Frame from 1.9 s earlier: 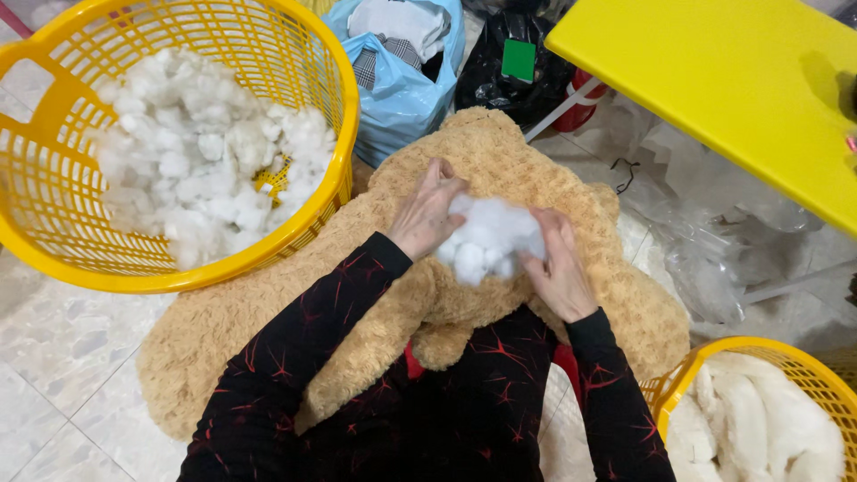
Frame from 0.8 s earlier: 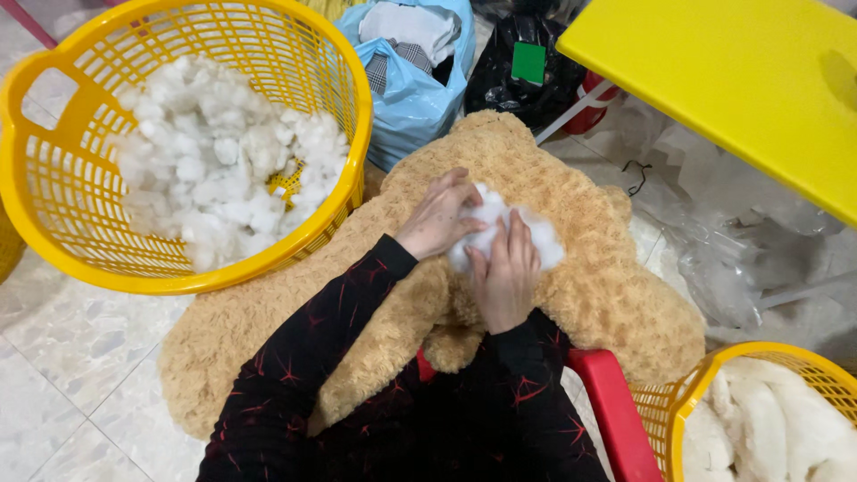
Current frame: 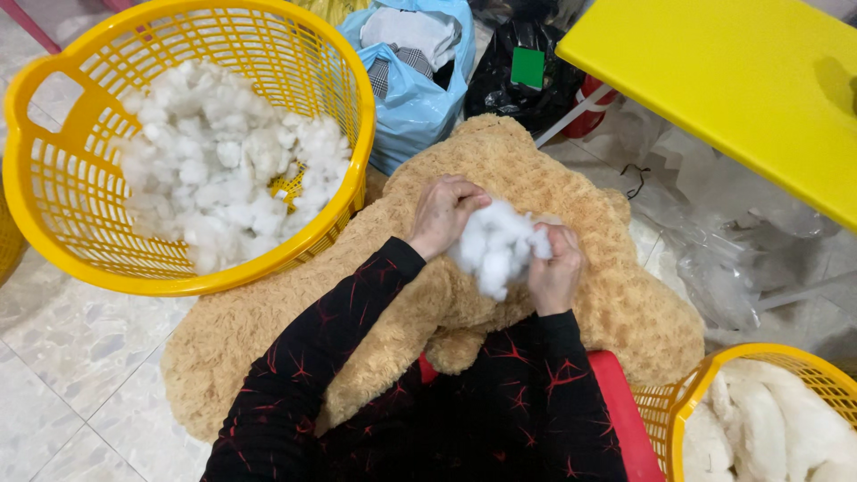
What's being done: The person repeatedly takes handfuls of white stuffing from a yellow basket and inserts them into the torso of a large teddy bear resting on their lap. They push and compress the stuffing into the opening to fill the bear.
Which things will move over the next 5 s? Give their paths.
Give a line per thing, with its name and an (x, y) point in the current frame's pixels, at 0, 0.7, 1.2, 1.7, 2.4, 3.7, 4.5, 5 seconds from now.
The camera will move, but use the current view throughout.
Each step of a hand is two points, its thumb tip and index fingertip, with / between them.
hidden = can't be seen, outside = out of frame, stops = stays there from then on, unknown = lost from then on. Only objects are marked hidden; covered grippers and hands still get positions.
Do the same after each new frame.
handful of white stuffing: (498, 244) (511, 252) (500, 233) (509, 242) (509, 232) (513, 234) (507, 221) (518, 227)
left hand: (485, 199)/(482, 197) (507, 223)/(514, 218) (454, 168)/(456, 165) (532, 239)/(509, 173) (485, 248)/(484, 225) (518, 258)/(522, 221) (468, 189)/(468, 184) (490, 233)/(503, 222)
right hand: (538, 241)/(539, 230) (533, 236)/(536, 229) (559, 234)/(567, 236) (534, 233)/(524, 208) (524, 236)/(542, 220) (509, 240)/(514, 230) (554, 221)/(551, 219) (542, 222)/(540, 219)

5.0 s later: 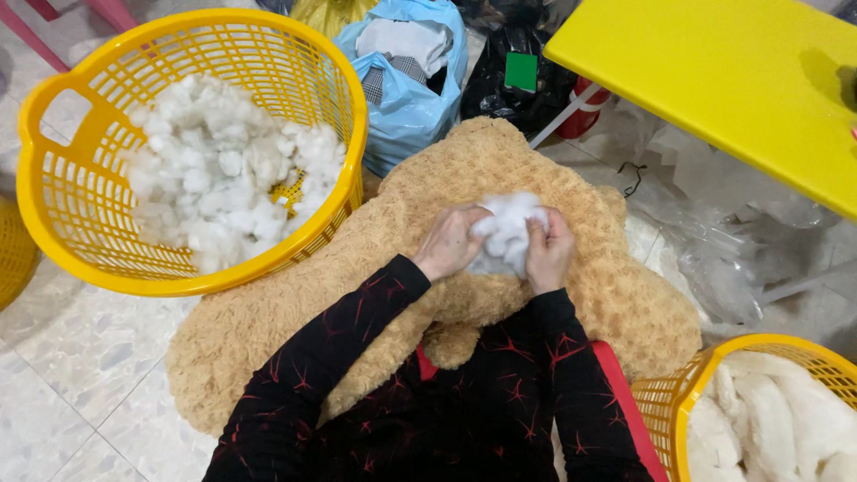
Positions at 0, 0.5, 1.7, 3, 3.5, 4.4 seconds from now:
handful of white stuffing: (508, 225) (483, 219) (486, 233) (485, 238) (491, 241) (526, 253)
left hand: (479, 231)/(492, 220) (466, 210)/(465, 198) (464, 244)/(461, 238) (458, 305)/(460, 231) (462, 292)/(451, 268) (280, 233)/(278, 214)
right hand: (531, 219)/(529, 216) (482, 241)/(500, 213) (512, 242)/(514, 228) (487, 285)/(497, 233) (481, 287)/(511, 241) (297, 259)/(298, 237)

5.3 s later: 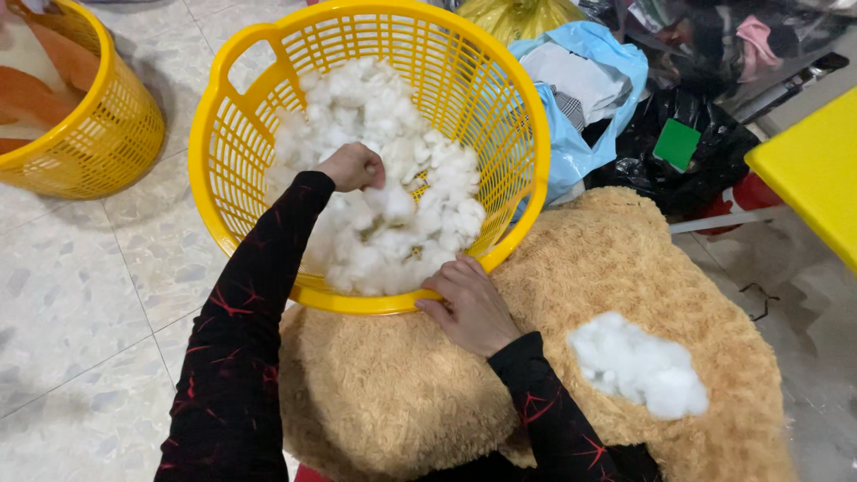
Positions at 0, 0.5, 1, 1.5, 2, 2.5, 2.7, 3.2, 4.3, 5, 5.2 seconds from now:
handful of white stuffing: (390, 199) (562, 257) (687, 359) (673, 338) (681, 353) (671, 341) (674, 354) (659, 330) (671, 341) (621, 333) (637, 339)
left hand: (374, 182)/(378, 182) (540, 227)/(540, 220) (681, 391)/(704, 351) (619, 266)/(621, 261) (654, 347)/(668, 336) (679, 365)/(677, 315) (657, 344)/(672, 336) (625, 294)/(633, 290) (602, 306)/(641, 291) (578, 342)/(565, 337) (587, 353)/(605, 327)
right hand: (421, 303)/(427, 289) (649, 307)/(630, 258) (684, 372)/(715, 344) (712, 376)/(716, 356) (692, 362)/(706, 346) (676, 367)/(686, 343) (684, 371)/(696, 362) (713, 370)/(721, 361) (746, 376)/(750, 363) (630, 371)/(644, 356) (633, 377)/(649, 352)

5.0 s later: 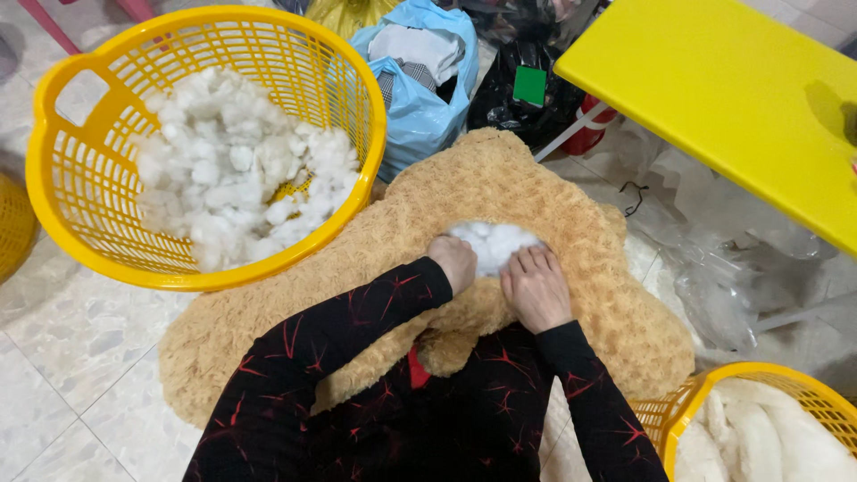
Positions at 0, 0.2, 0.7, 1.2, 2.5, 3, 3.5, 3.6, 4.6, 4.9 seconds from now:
handful of white stuffing: (493, 245) (496, 241) (474, 242) (526, 258) (526, 258) (526, 258) hidden hidden hidden hidden
handful of white stuffing: hidden hidden hidden hidden (275, 165) (407, 168) (515, 209) (508, 207) (508, 219) (508, 217)
left hand: (466, 266)/(458, 268) (467, 268)/(474, 241) (476, 309)/(455, 270) (345, 185)/(334, 174) (265, 175)/(273, 158) (383, 169)/(408, 140) (493, 198)/(491, 184) (482, 189)/(479, 175) (497, 225)/(507, 202) (497, 223)/(500, 205)
right hand: (505, 271)/(514, 257) (503, 273)/(507, 248) (484, 259)/(499, 225) (426, 240)/(419, 215) (306, 249)/(304, 239) (441, 184)/(455, 145) (548, 238)/(561, 213) (573, 233)/(584, 215) (516, 225)/(527, 210) (508, 223)/(518, 207)

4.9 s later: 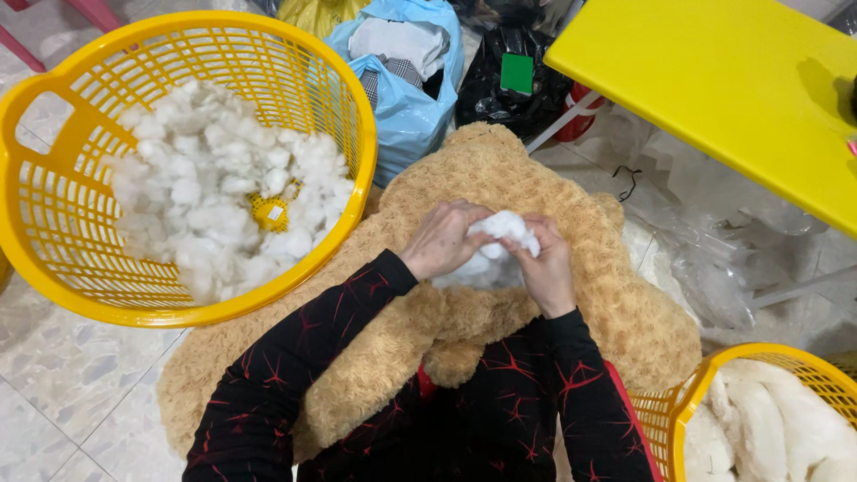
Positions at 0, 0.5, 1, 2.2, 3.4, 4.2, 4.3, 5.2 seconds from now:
handful of white stuffing: (505, 233) (504, 237) (511, 238) (496, 239) (498, 238) (495, 242) (491, 247) (485, 236)
left hand: (493, 240)/(495, 220) (468, 216)/(470, 207) (476, 212)/(482, 189) (488, 233)/(494, 211) (490, 236)/(495, 200) (461, 219)/(474, 214) (472, 219)/(482, 221) (459, 256)/(461, 189)
right hand: (505, 239)/(514, 222) (550, 248)/(550, 245) (557, 253)/(555, 246) (501, 249)/(510, 216) (505, 246)/(515, 193) (529, 241)/(534, 228) (519, 256)/(517, 236) (511, 279)/(504, 242)

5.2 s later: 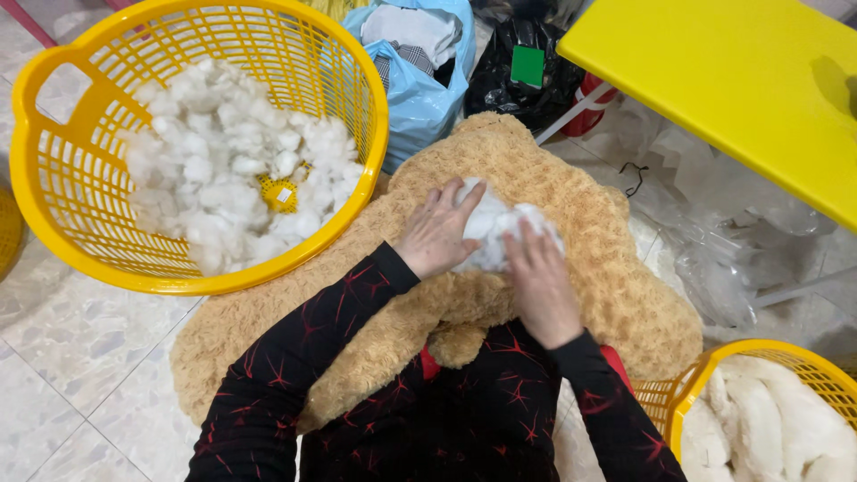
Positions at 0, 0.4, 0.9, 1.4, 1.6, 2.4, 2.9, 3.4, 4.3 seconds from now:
handful of white stuffing: (499, 228) (491, 227) (509, 243) (508, 238) (510, 239) (518, 229) (502, 234) (487, 224) (508, 232)
left hand: (473, 247)/(477, 181) (456, 227)/(485, 199) (491, 262)/(514, 211) (479, 226)/(493, 221) (476, 227)/(493, 219) (479, 213)/(481, 192) (499, 223)/(499, 217) (468, 215)/(456, 155) (494, 227)/(493, 223)
right hand: (523, 271)/(517, 234) (513, 255)/(512, 227) (521, 234)/(521, 222) (533, 233)/(529, 228) (538, 236)/(535, 233) (579, 245)/(582, 238) (515, 228)/(516, 223) (528, 246)/(526, 245) (525, 224)/(527, 221)

